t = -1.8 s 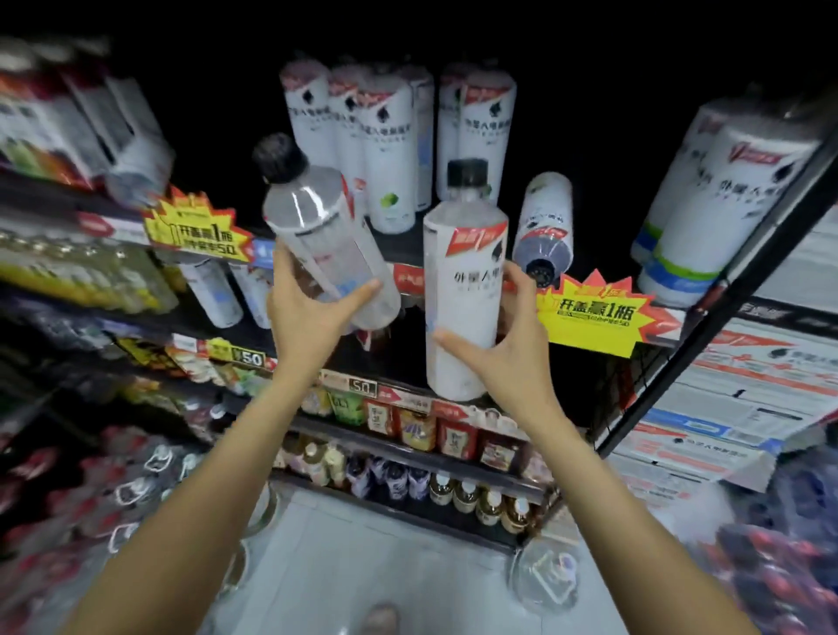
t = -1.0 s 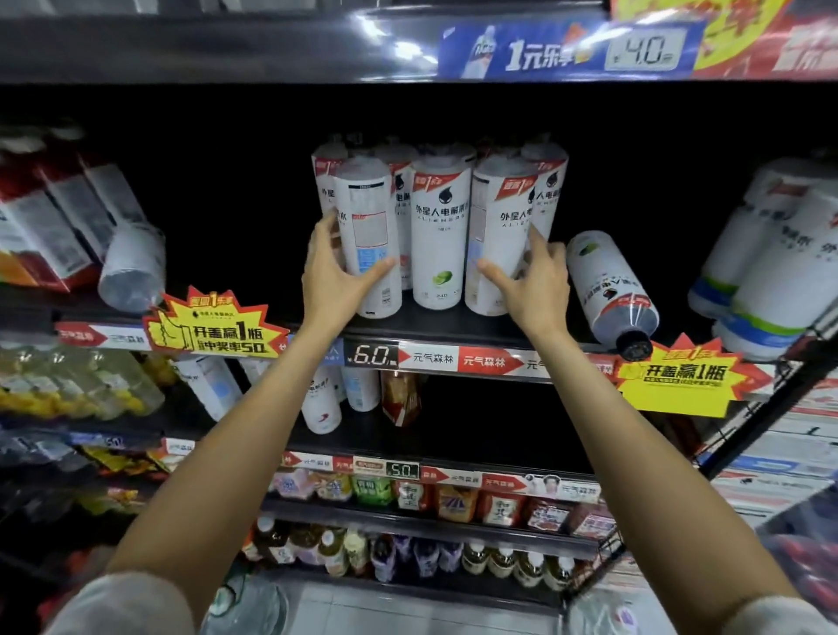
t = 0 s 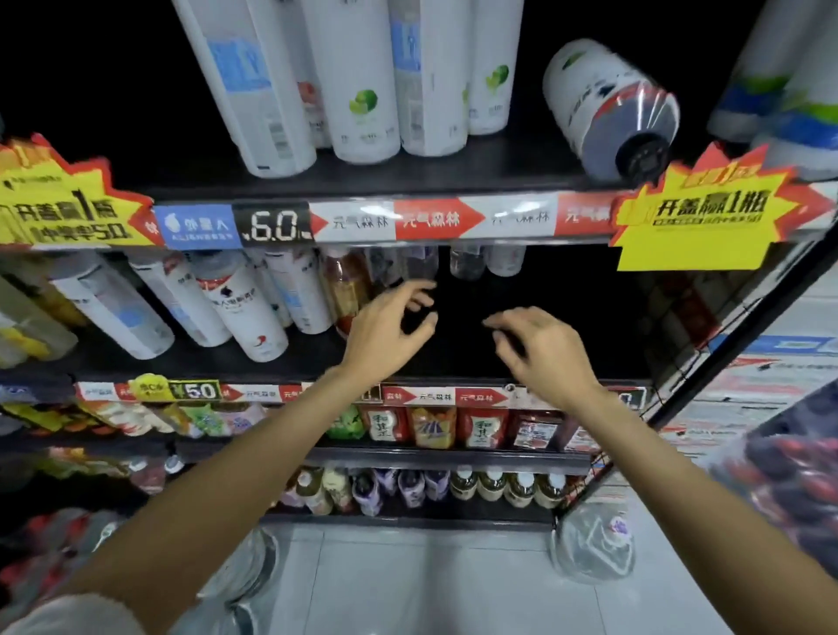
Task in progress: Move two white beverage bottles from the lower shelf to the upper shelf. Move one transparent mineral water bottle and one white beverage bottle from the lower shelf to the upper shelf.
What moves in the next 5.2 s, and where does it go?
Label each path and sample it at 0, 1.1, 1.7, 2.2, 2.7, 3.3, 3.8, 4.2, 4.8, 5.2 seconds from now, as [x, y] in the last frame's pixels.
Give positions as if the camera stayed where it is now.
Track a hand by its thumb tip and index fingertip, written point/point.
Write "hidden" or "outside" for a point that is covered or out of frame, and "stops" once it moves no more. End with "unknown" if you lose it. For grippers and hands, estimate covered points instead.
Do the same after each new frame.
clear water bottle with blue-green label: [466, 259] [473, 212] [460, 257] [446, 303] [404, 244] [157, 69] outside outside outside outside
white beverage bottle with peach label: [505, 258] [511, 227] [509, 292] [523, 322] [567, 167] [398, 17] outside stops
left hand: [436, 315]/[434, 287] [494, 249]/[450, 199] [474, 302]/[462, 274] [462, 356]/[440, 278] [415, 287]/[350, 157] outside unknown
right hand: [497, 334]/[486, 325] [488, 240]/[536, 204] [488, 309]/[501, 265] [475, 355]/[519, 301] [487, 239]/[598, 123] [345, 53]/outside outside unknown

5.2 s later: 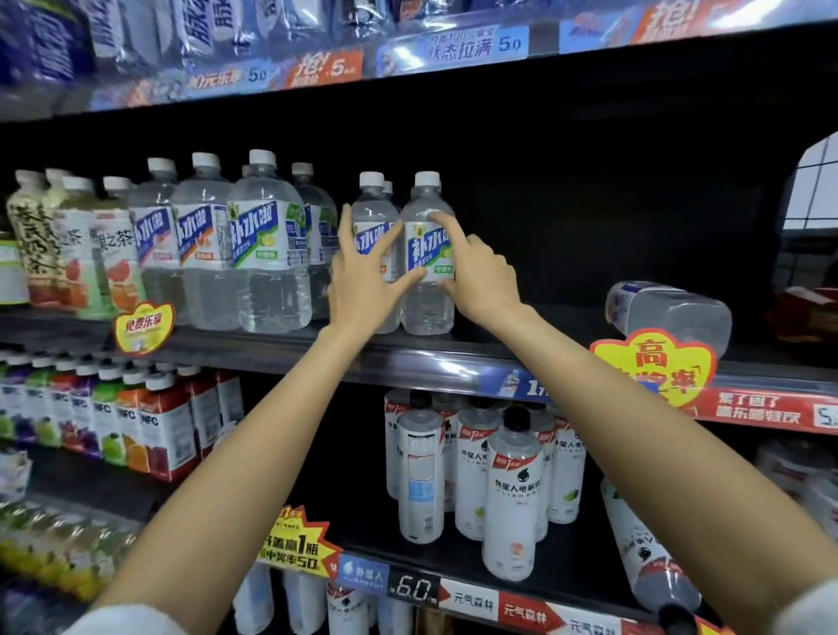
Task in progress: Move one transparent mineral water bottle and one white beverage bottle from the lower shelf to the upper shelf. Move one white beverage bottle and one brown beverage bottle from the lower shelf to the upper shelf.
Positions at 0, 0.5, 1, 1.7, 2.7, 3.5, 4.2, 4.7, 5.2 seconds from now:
clear water bottle with blue-green label: [427, 255] [433, 274] stops
white beverage bottle with lychee label: [347, 610] [347, 610] [347, 610] [347, 610] outside [451, 475] [440, 498] stops
brown beverage bottle: [435, 630] [435, 630] [435, 630] [435, 630] outside outside [587, 610] outside [807, 241]
left hand: [426, 269]/[399, 223] [398, 275]/[380, 231] [372, 516]/[387, 501] outside/[356, 613] outside [478, 497]/[436, 447] [550, 588]/[540, 502] outside/[833, 225] outside/[778, 187]
right hand: [441, 273]/[437, 209] [439, 277]/[444, 236] [433, 556]/[431, 531] outside/[458, 619] outside outside [559, 609]/[602, 548] outside [810, 247]/outside

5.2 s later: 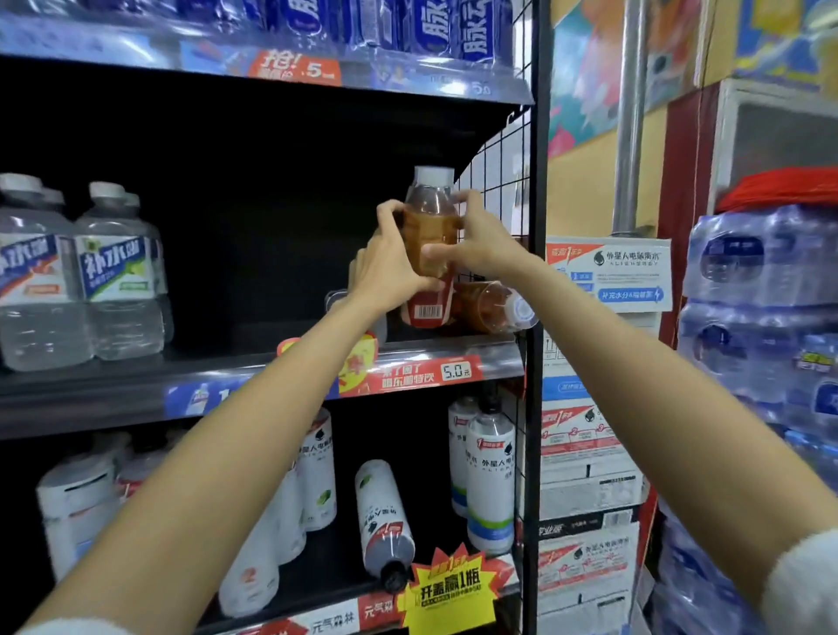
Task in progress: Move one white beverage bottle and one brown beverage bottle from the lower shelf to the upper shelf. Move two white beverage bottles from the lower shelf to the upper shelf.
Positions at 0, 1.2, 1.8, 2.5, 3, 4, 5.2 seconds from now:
brown beverage bottle: [429, 249] [418, 332] hidden hidden hidden hidden hidden
white beverage bottle with black cap: outside outside outside outside outside [9, 502] [22, 479]
white beverage bottle with black cap: outside outside outside outside outside [47, 533] [140, 488]
left hand: [446, 280]/[402, 210] [292, 629]/[298, 600] outside outside outside [18, 514]/[2, 476] [49, 545]/[38, 475]
right hand: [422, 251]/[447, 200] [336, 606]/[322, 586] outside outside outside outside/[35, 519] [94, 578]/[78, 499]

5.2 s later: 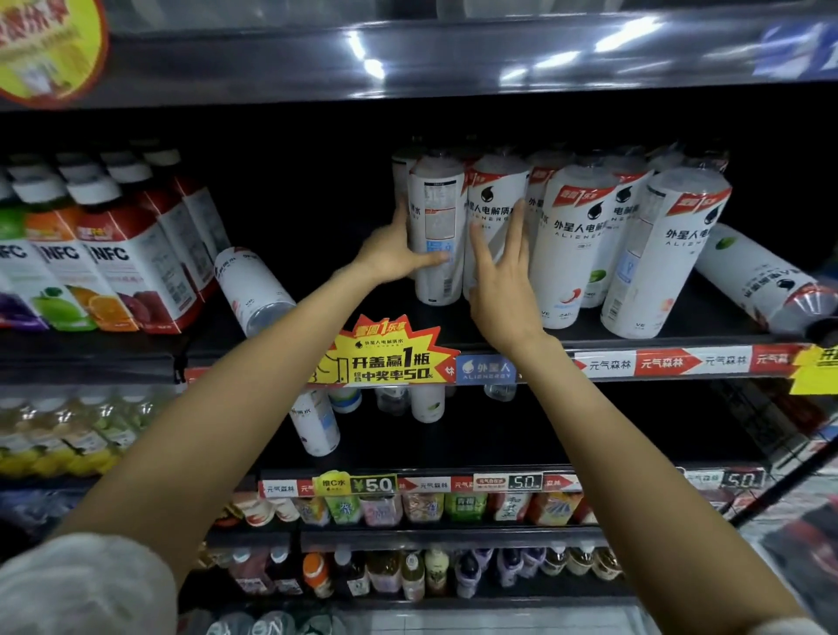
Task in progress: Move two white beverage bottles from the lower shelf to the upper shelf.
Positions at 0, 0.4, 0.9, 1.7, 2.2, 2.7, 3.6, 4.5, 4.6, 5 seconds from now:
white beverage bottle with black cap: [437, 229] [427, 246] stops
white beverage bottle with black cap: [314, 422] [314, 422] [314, 422] [331, 413] [362, 492] [324, 246] [365, 225] [359, 200] [359, 200] hidden
white beverage bottle with lime label: [427, 402] [427, 402] [427, 402] [429, 386] [508, 428] [469, 243] [427, 247] [394, 233] [395, 266] [395, 266]
left hand: [450, 253]/[410, 191] [443, 330]/[437, 303] [373, 455]/[338, 431] [355, 432]/[305, 406] [418, 518]/[326, 473] [366, 289]/[281, 211] [388, 252]/[343, 193] [385, 250]/[358, 223] [381, 278]/[370, 259] [431, 454]/[427, 437]
right hand: [491, 288]/[476, 214] [488, 368]/[481, 315] [454, 453]/[447, 415] [412, 410]/[444, 373] [491, 502]/[526, 422] [421, 295]/[492, 213] [405, 284]/[451, 222] [433, 299]/[433, 281] [448, 341]/[445, 327] [503, 454]/[499, 439]

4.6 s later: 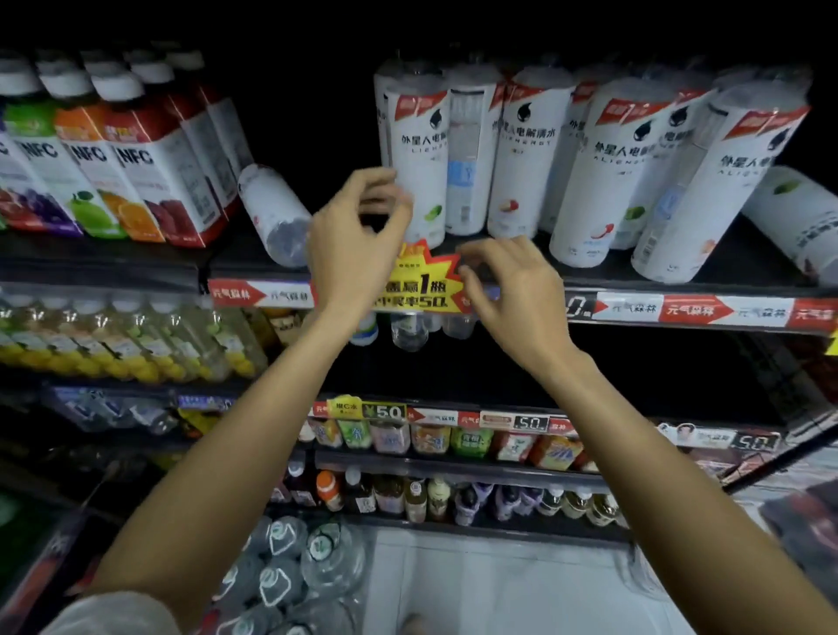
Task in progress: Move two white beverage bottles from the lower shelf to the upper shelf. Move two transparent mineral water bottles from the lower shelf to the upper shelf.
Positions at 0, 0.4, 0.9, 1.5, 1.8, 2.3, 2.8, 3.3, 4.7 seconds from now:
clear water bottle with blue-green label: [410, 331] [410, 331] [408, 306] [444, 325] [463, 357] [602, 283] outside outside outside
clear water bottle with blue-green label: [523, 330] [523, 330] [525, 318] [519, 337] [531, 384] outside hidden outside outside
left hand: [403, 190]/[393, 172] [441, 383]/[439, 367] [433, 323]/[386, 296] [461, 357]/[432, 317] [492, 395]/[450, 347] [686, 377]/[628, 250] unknown
right hand: [467, 265]/[465, 252] [513, 390]/[510, 376] [506, 333]/[538, 304] [502, 355]/[529, 322] [512, 403]/[536, 367] [783, 433]/[753, 338] unknown

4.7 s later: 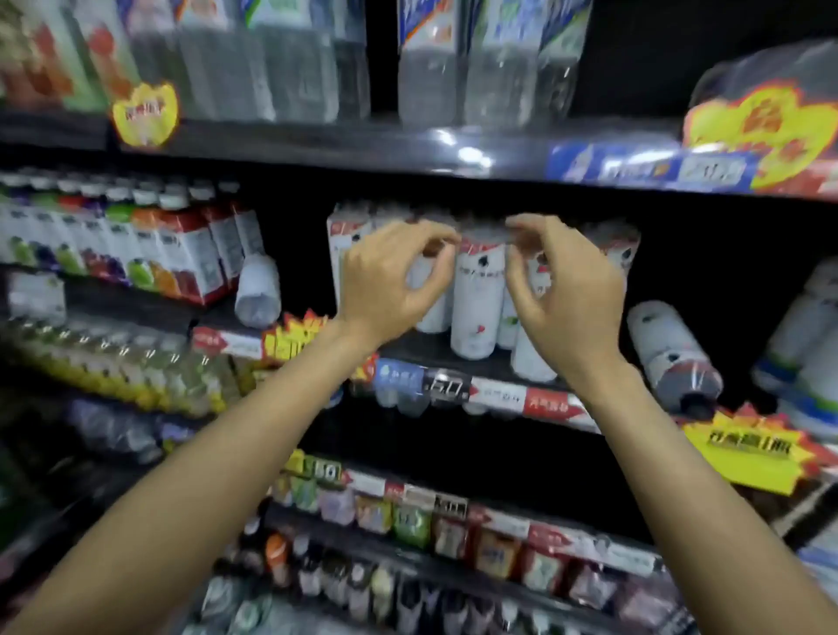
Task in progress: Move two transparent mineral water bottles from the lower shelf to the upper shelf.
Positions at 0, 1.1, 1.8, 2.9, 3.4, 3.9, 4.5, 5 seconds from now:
clear water bottle with blue-orange label: hidden [415, 369] [407, 398] [403, 403] outside outside [605, 1] [614, 13]
clear water bottle with blue-pink label: hidden [448, 369] [442, 412] [474, 432] [672, 23] outside [696, 1] [672, 21]
left hand: [445, 233]/[452, 234] [428, 388]/[393, 355] [416, 426]/[391, 376] [410, 471]/[389, 386] [522, 71]/outside outside [596, 111]/outside [622, 102]/outside
right hand: [514, 241]/[510, 219] [443, 386]/[464, 357] [427, 424]/[455, 384] [431, 496]/[478, 424] [619, 100]/outside [673, 9]/outside [667, 60]/outside [658, 51]/outside

